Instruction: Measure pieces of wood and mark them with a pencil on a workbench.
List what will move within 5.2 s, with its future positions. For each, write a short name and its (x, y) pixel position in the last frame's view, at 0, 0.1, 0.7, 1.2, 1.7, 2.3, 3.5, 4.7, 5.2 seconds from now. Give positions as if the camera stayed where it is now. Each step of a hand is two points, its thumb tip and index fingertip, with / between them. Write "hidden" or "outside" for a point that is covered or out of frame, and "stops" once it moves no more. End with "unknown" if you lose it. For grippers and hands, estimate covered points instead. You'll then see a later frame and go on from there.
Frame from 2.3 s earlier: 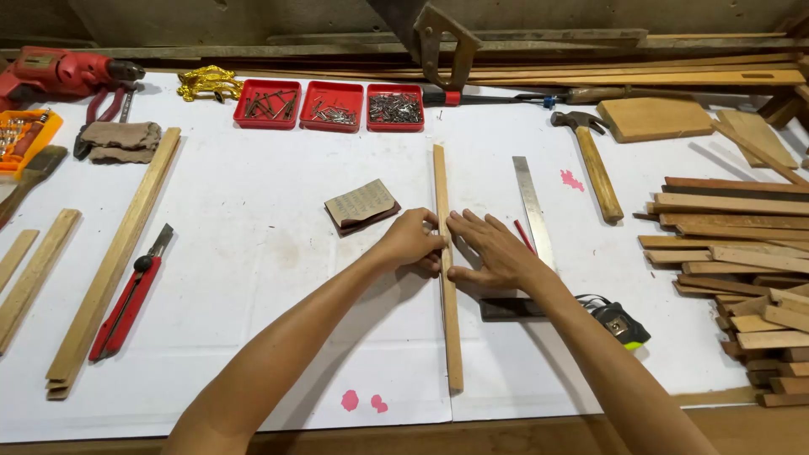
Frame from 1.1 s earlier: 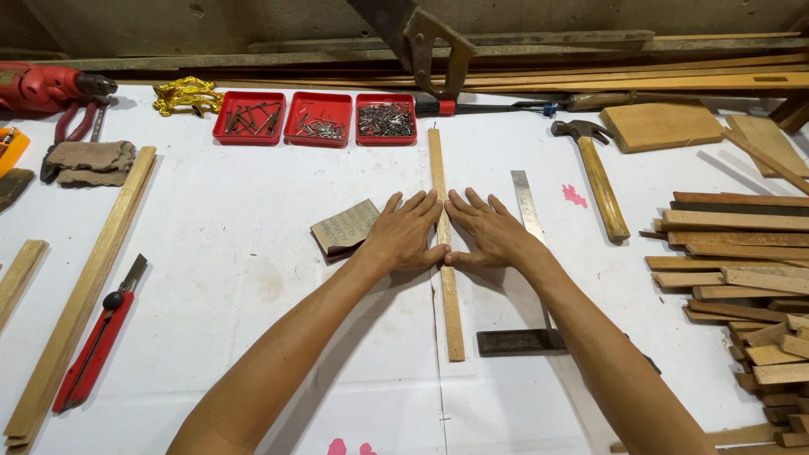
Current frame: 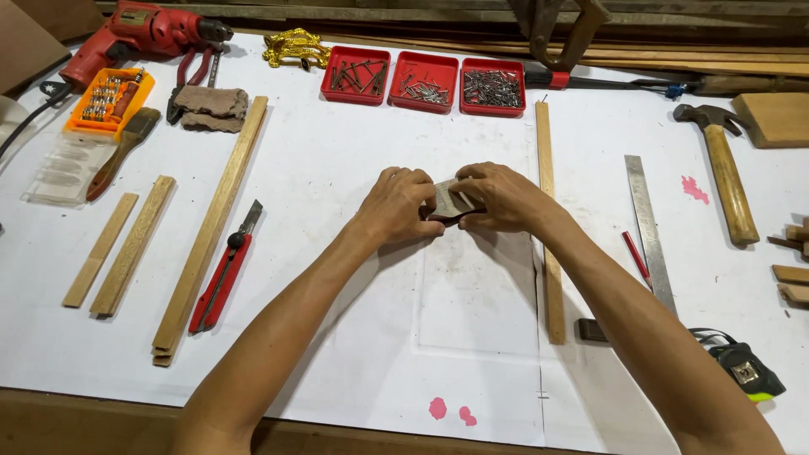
long wooden strip: (549, 217) (549, 217) (549, 217) (549, 217) (549, 217) (549, 217) (548, 307) (555, 226) (560, 201)
folded sandpaper: (451, 201) (452, 201) (510, 204) (560, 254) (559, 216) (563, 134) (558, 253) (562, 174) (559, 126)
left hand: (438, 233)/(428, 214) (435, 231)/(429, 210) (506, 232)/(516, 198) (556, 286)/(575, 266) (569, 248)/(570, 228) (567, 148)/(574, 134) (567, 296)/(564, 277) (570, 198)/(572, 187) (565, 140)/(569, 130)
right hand: (465, 228)/(454, 192) (462, 229)/(456, 197) (514, 232)/(525, 207) (574, 282)/(564, 261) (568, 242)/(567, 228) (568, 157)/(568, 152) (574, 285)/(577, 281) (571, 198)/(568, 191) (570, 148)/(565, 143)

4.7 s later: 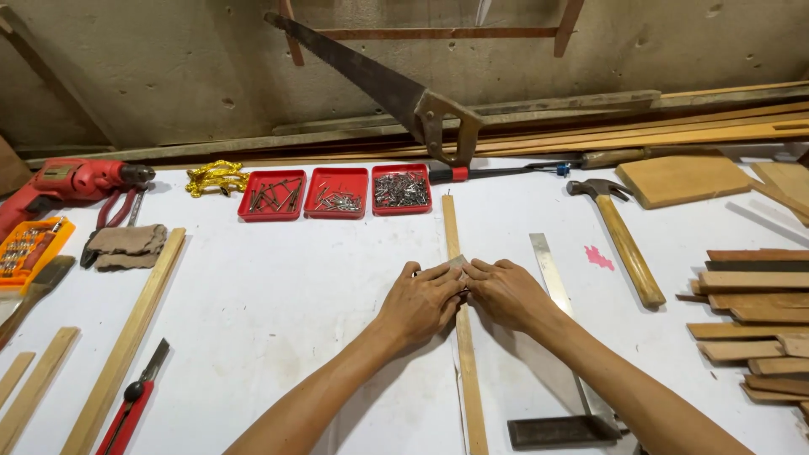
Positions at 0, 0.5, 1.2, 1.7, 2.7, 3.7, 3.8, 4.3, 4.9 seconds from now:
long wooden strip: (463, 322) (461, 297) (463, 369) (469, 431) (465, 351) (460, 293) (460, 293) (460, 353) (469, 404)
folded sandpaper: (459, 270) (455, 225) (458, 271) (466, 353) (466, 320) (456, 228) (456, 228) (457, 269) (468, 337)
left hand: (458, 299)/(461, 287) (452, 241)/(455, 231) (457, 303)/(460, 288) (467, 410)/(467, 389) (467, 367)/(466, 348) (454, 245)/(453, 237) (455, 245)/(454, 234) (455, 302)/(459, 291) (470, 396)/(469, 377)
right hand: (469, 294)/(467, 286) (466, 243)/(462, 238) (467, 299)/(467, 291) (479, 394)/(479, 380) (479, 352)/(477, 339) (464, 249)/(459, 241) (465, 250)/(459, 242) (464, 298)/(464, 289) (478, 378)/(479, 364)

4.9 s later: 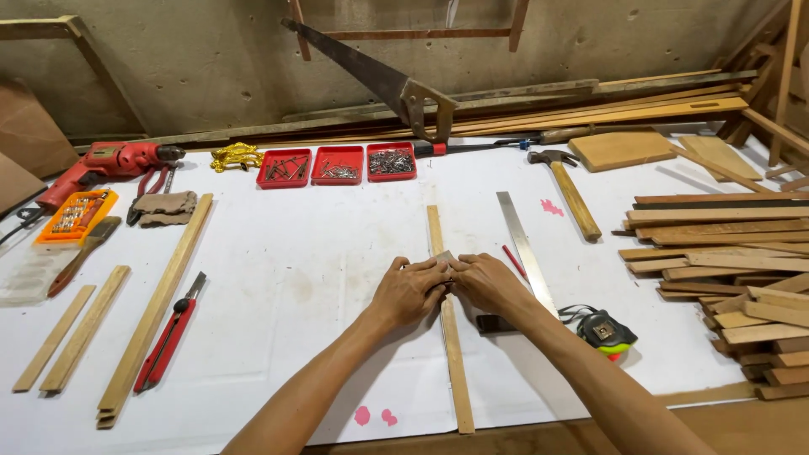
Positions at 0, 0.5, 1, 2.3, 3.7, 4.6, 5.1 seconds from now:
long wooden strip: (447, 315) (452, 318) (452, 318) (450, 303) (253, 314) (137, 300) (145, 294)
folded sandpaper: (446, 264) (425, 256) (396, 265) (382, 273) stops
left hand: (445, 290)/(445, 280) (415, 282)/(423, 265) (383, 292)/(387, 271) (449, 286)/(442, 277) (230, 302)/(237, 295) (136, 294)/(126, 276) (142, 281)/(132, 276)
right hand: (452, 285)/(453, 276) (434, 274)/(440, 268) (400, 284)/(408, 275) (463, 294)/(450, 272) (272, 307)/(236, 284) (160, 294)/(115, 264) (153, 290)/(141, 253)

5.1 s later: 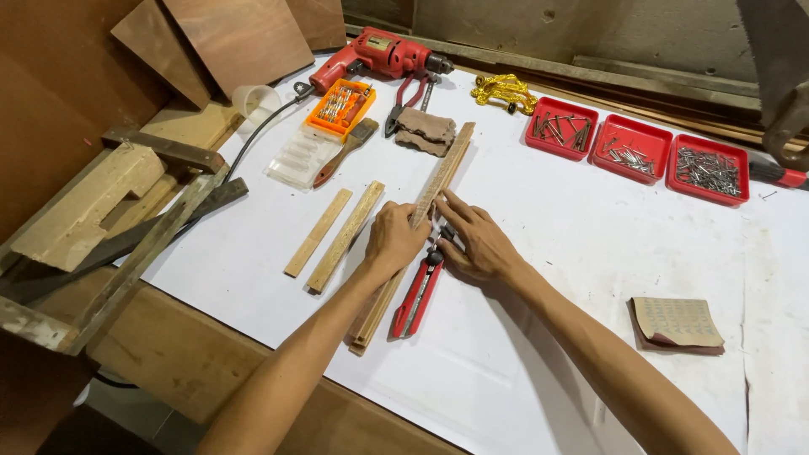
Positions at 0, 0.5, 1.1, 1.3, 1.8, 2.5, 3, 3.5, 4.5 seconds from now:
left hand: (427, 225)/(413, 210) (432, 220)/(420, 202) (435, 225)/(418, 205) (431, 228)/(418, 205) (424, 222)/(423, 215) (460, 270)/(449, 272) (660, 351)/(645, 347) outside outside
right hand: (439, 242)/(439, 196) (444, 237)/(437, 207) (447, 233)/(440, 198) (446, 234)/(438, 201) (445, 235)/(437, 204) (514, 281)/(517, 278) (725, 386)/(729, 368) outside outside

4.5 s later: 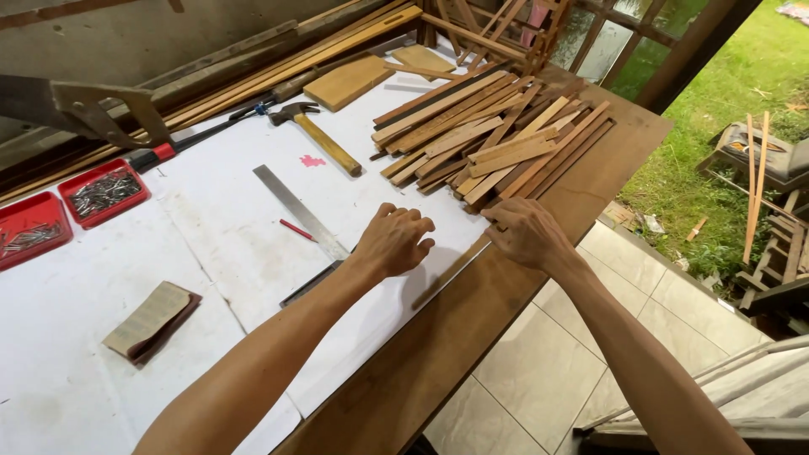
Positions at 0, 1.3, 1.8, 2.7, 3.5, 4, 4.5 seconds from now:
short wooden strip: (512, 155) (520, 126) (514, 123) (412, 182) (206, 299) (124, 387) (128, 396)
left hand: (432, 242)/(429, 233) (497, 147)/(486, 145) (494, 142)/(491, 142) (406, 211)/(404, 195) (191, 325)/(201, 313) (82, 419)/(93, 399) (81, 445)/(86, 424)
right hand: (487, 232)/(485, 214) (512, 136)/(506, 128) (515, 134)/(519, 131) (427, 175)/(415, 163) (232, 278)/(209, 273) (160, 374)/(143, 364) (154, 384)/(146, 373)

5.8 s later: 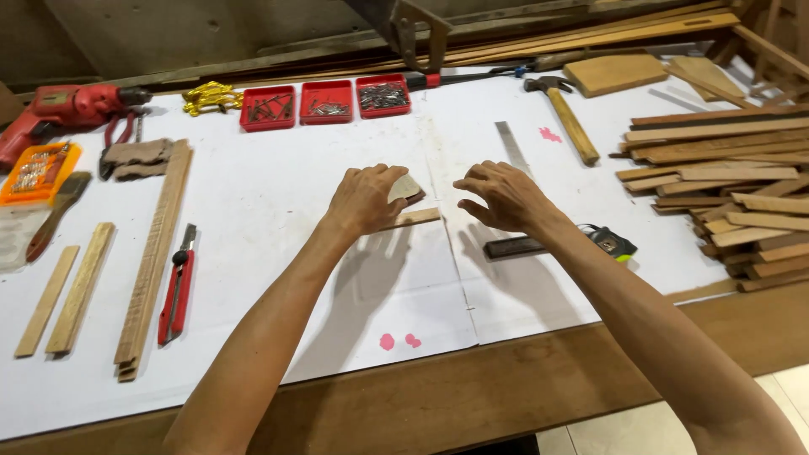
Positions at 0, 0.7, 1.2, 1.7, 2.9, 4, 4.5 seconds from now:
black and green tape measure: (612, 245) (612, 245) (613, 245) (609, 211) (402, 202) (346, 215) (323, 216)
left hand: (401, 204)/(403, 172) (621, 261)/(628, 209) (615, 266)/(629, 225) (638, 222)/(617, 213) (424, 200)/(416, 202) (361, 213)/(346, 219) (335, 202)/(325, 219)
right hand: (460, 203)/(458, 187) (639, 244)/(641, 226) (640, 255)/(643, 241) (644, 211)/(634, 200) (417, 201)/(416, 198) (428, 204)/(434, 204) (429, 203)/(434, 204)

